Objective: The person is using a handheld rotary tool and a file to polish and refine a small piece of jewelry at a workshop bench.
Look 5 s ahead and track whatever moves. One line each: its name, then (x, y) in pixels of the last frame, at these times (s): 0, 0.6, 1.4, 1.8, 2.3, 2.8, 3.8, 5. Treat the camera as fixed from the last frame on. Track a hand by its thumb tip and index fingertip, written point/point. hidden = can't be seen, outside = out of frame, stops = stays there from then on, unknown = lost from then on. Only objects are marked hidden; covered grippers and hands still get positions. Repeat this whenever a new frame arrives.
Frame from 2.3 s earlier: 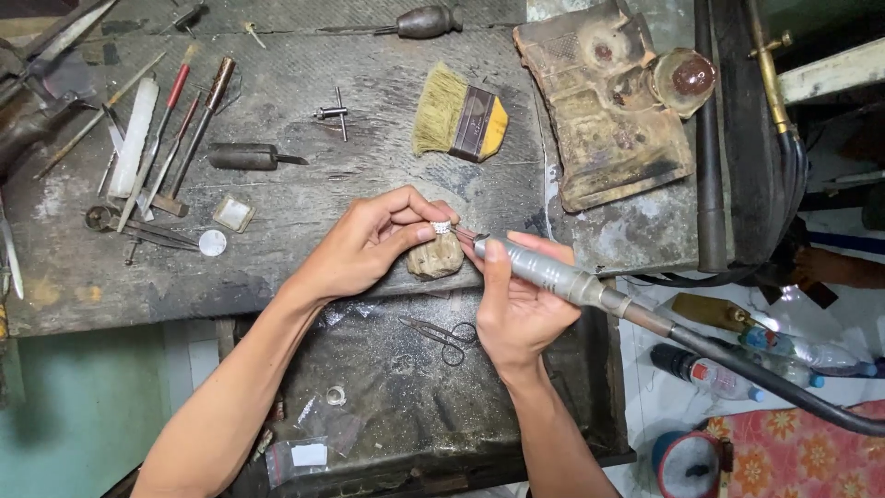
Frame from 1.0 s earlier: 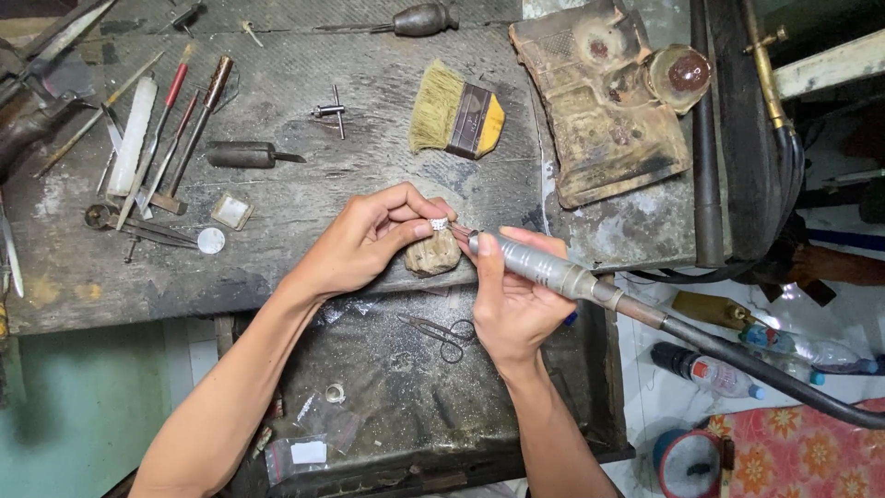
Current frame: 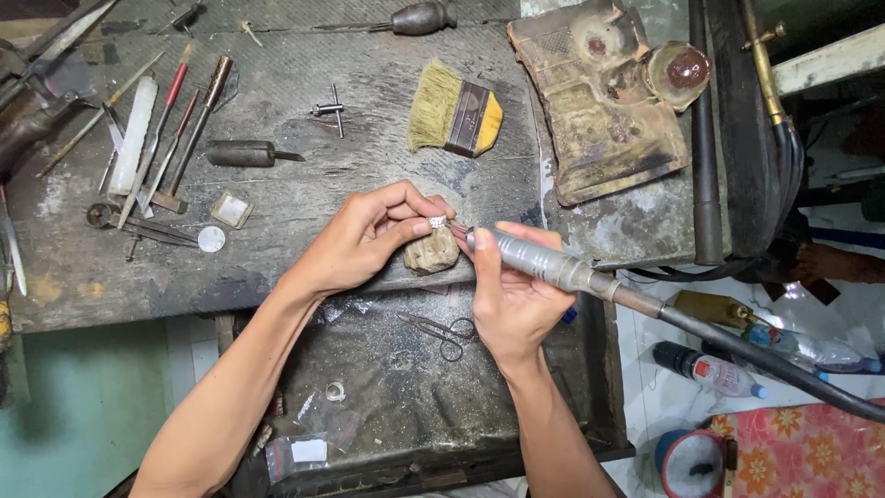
silver rotary tool handpiece: (532, 259) (527, 258) (530, 257) (579, 264) (553, 255) (544, 257) (540, 258) (535, 251)
right hand: (478, 236)/(499, 222) (470, 236)/(491, 224) (467, 234)/(488, 225) (530, 253)/(589, 227) (517, 253)/(545, 233) (504, 248)/(544, 238) (493, 248)/(532, 238) (480, 239)/(512, 226)

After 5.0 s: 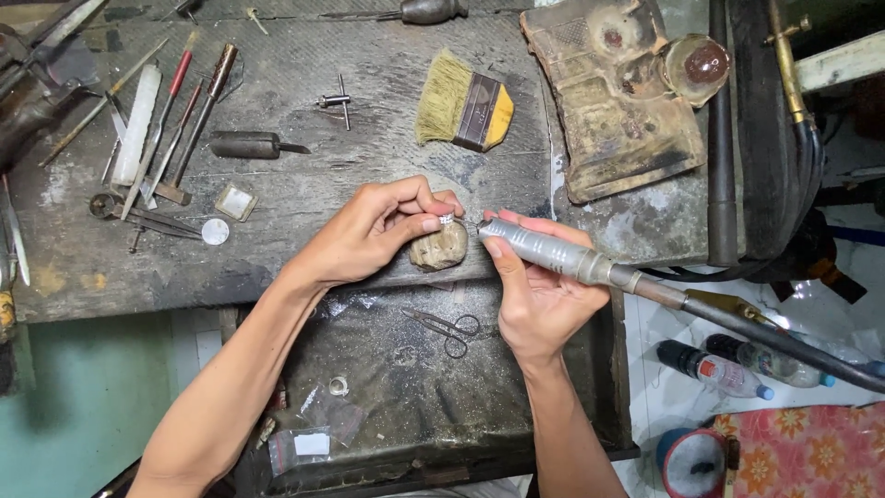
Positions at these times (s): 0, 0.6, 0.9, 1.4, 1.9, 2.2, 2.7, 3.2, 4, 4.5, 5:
silver rotary tool handpiece: (545, 250) (545, 249) (587, 258) (592, 248) (593, 252) (588, 252) (584, 255) (570, 258) (525, 271) (521, 272) (531, 269)
small silver ring: (445, 219) (445, 219) (445, 218) (441, 215) (422, 214) (400, 223) stops
white rectangular stick: (137, 125) (137, 125) (137, 125) (137, 125) (137, 125) (137, 125) (137, 125) (137, 125) (403, 235) (414, 249) (161, 111)
left hand: (438, 221)/(444, 222) (438, 219)/(441, 220) (438, 219)/(446, 218) (431, 226)/(443, 207) (421, 233)/(422, 198) (396, 232)/(406, 217) (411, 344)/(425, 324) (289, 258)/(316, 232) (376, 295)/(380, 273) (390, 296)/(396, 280) (157, 163)/(157, 157)
right hand: (488, 236)/(521, 224) (482, 234)/(514, 219) (525, 241)/(579, 223) (562, 247)/(623, 224) (564, 253)/(622, 233) (561, 256)/(616, 236) (555, 260)/(605, 240) (542, 264)/(593, 242) (507, 278)/(545, 258) (498, 281)/(537, 258) (512, 277)/(550, 254)

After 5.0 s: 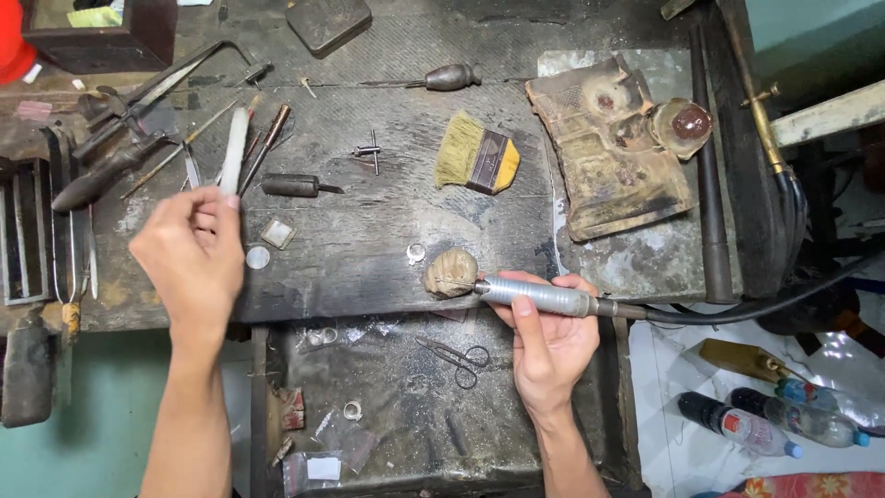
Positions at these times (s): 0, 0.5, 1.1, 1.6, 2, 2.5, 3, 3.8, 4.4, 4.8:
silver rotary tool handpiece: (536, 296) (547, 291) (563, 287) (553, 285) (549, 288) (544, 286) (543, 287) (546, 285) (568, 291) (561, 285)
small silver ring: (415, 253) (417, 255) (459, 248) stops
left hand: (224, 197)/(224, 193) (411, 270)/(429, 238) (451, 254)/(461, 249) (453, 253)/(453, 253) (456, 252)/(445, 258) (456, 252)/(449, 258) (456, 252)/(445, 256) (458, 252)/(457, 255) (452, 248)/(464, 247) (452, 250)/(465, 246)
right hand: (519, 302)/(553, 283) (534, 295)/(563, 282) (548, 287)/(581, 277) (537, 286)/(573, 275) (527, 286)/(557, 275) (513, 280)/(542, 268) (509, 279)/(538, 267) (505, 274)/(537, 264) (534, 280)/(573, 270) (537, 281)/(580, 278)

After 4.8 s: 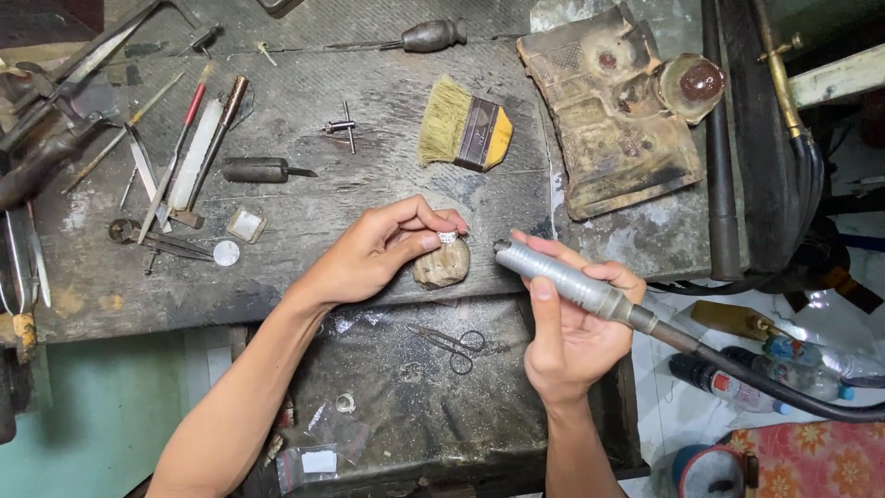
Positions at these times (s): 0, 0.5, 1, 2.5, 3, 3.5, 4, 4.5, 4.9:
silver rotary tool handpiece: (560, 279) (548, 280) (547, 280) (580, 292) (583, 291) (577, 292) (568, 286) (555, 284) (547, 282)
small silver ring: (448, 237) (449, 237) (448, 236) (447, 238) (432, 212) (426, 211) (435, 221) (448, 238) (449, 238)
left hand: (438, 239)/(453, 233) (440, 242)/(450, 234) (440, 242)/(450, 234) (438, 241)/(450, 235) (422, 214)/(435, 193) (413, 208)/(426, 198) (430, 227)/(443, 212) (441, 246)/(452, 233) (442, 247)/(454, 232)
right hand: (533, 276)/(581, 271) (521, 277)/(566, 274) (520, 274)/(564, 275) (551, 282)/(592, 274) (556, 284)/(598, 279) (554, 287)/(597, 280) (546, 284)/(590, 277) (530, 281)/(578, 274) (517, 274)/(560, 269)

